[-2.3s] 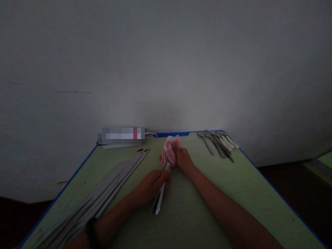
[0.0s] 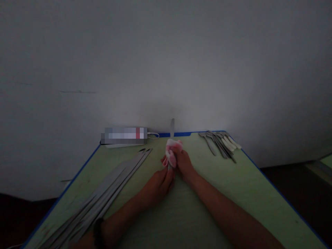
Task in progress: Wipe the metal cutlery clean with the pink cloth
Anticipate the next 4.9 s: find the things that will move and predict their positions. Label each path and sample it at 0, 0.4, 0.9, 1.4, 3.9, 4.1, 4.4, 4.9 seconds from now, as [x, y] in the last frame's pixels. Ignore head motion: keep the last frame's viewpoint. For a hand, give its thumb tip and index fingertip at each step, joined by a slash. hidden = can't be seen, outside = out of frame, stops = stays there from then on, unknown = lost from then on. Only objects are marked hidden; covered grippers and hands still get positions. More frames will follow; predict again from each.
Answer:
pink and white cloth: [173, 151] [194, 142] [176, 152] [193, 142] [198, 139] [179, 149] [176, 151] [197, 142]
metal table knife: [171, 154] [182, 161] [176, 155] [182, 165] [185, 161] [174, 160] [174, 160] [183, 163]
left hand: [174, 174]/[174, 183] [173, 181]/[176, 164] [174, 174]/[170, 173] [177, 180]/[173, 182] [178, 178]/[171, 195] [172, 167]/[167, 186] [174, 170]/[169, 188] [176, 178]/[166, 194]
right hand: [172, 148]/[166, 157] [197, 135]/[194, 138] [176, 149]/[171, 154] [195, 137]/[192, 141] [199, 132]/[193, 137] [178, 146]/[170, 156] [180, 146]/[170, 155] [201, 136]/[192, 140]

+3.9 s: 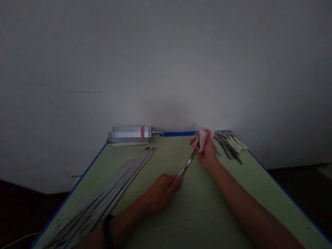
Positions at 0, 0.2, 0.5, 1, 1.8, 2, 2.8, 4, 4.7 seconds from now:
pink and white cloth: [203, 139] [184, 149] [181, 151] [201, 142] [187, 148] [179, 152] [187, 146] [186, 145] [188, 146]
metal table knife: [189, 161] [178, 160] [178, 160] [187, 163] [183, 159] [182, 154] [182, 156] [182, 154] [185, 161]
left hand: [182, 178]/[175, 194] [176, 167]/[172, 186] [179, 170]/[173, 187] [181, 178]/[171, 193] [177, 171]/[180, 180] [177, 168]/[177, 179] [178, 168]/[178, 177] [179, 170]/[176, 183] [183, 178]/[180, 188]
right hand: [204, 132]/[197, 137] [183, 145]/[174, 156] [184, 146]/[174, 155] [206, 136]/[196, 139] [187, 144]/[178, 152] [180, 150]/[173, 158] [188, 143]/[180, 149] [195, 138]/[187, 140] [190, 140]/[185, 146]

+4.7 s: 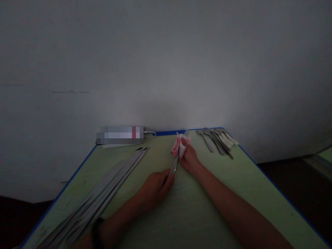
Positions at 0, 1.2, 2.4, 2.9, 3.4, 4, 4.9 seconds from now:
pink and white cloth: [180, 145] [170, 149] [170, 150] hidden hidden [168, 150] [168, 150]
metal table knife: [177, 159] [174, 148] stops
left hand: [175, 176]/[172, 186] [171, 164]/[168, 178] stops
right hand: [182, 138]/[177, 144] [169, 150]/[166, 154] [173, 147]/[168, 154] unknown

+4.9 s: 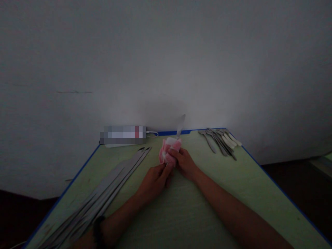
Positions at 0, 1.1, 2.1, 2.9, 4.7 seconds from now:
pink and white cloth: [170, 150] [191, 137] hidden hidden hidden
metal table knife: [174, 147] [184, 157] [190, 147] [194, 148] [183, 150]
left hand: [172, 165]/[172, 179] [177, 177]/[177, 188] [173, 169]/[175, 177] [176, 173]/[179, 172] [170, 168]/[167, 184]
right hand: [170, 152]/[167, 154] [193, 132]/[190, 131] unknown

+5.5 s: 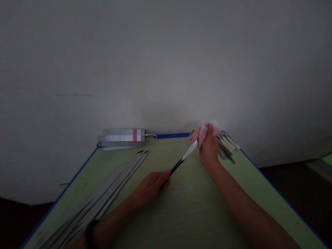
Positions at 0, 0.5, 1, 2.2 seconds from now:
pink and white cloth: [204, 131] [189, 139] hidden [196, 138]
metal table knife: [189, 151] [184, 151] [177, 154] [188, 155]
left hand: [169, 171]/[164, 191] [169, 173]/[173, 184] [166, 169]/[168, 179] [173, 183]/[168, 197]
right hand: [212, 126]/[197, 129] [194, 135]/[184, 147] unknown

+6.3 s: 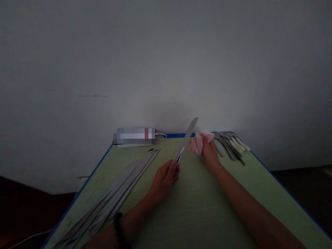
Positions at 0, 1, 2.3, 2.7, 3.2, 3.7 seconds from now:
metal table knife: [183, 147] [184, 150] [213, 152] stops
left hand: [177, 163]/[179, 173] [184, 170]/[186, 172] [183, 176]/[188, 167] [181, 175]/[187, 165] [181, 177]/[188, 170] [181, 178]/[187, 171]

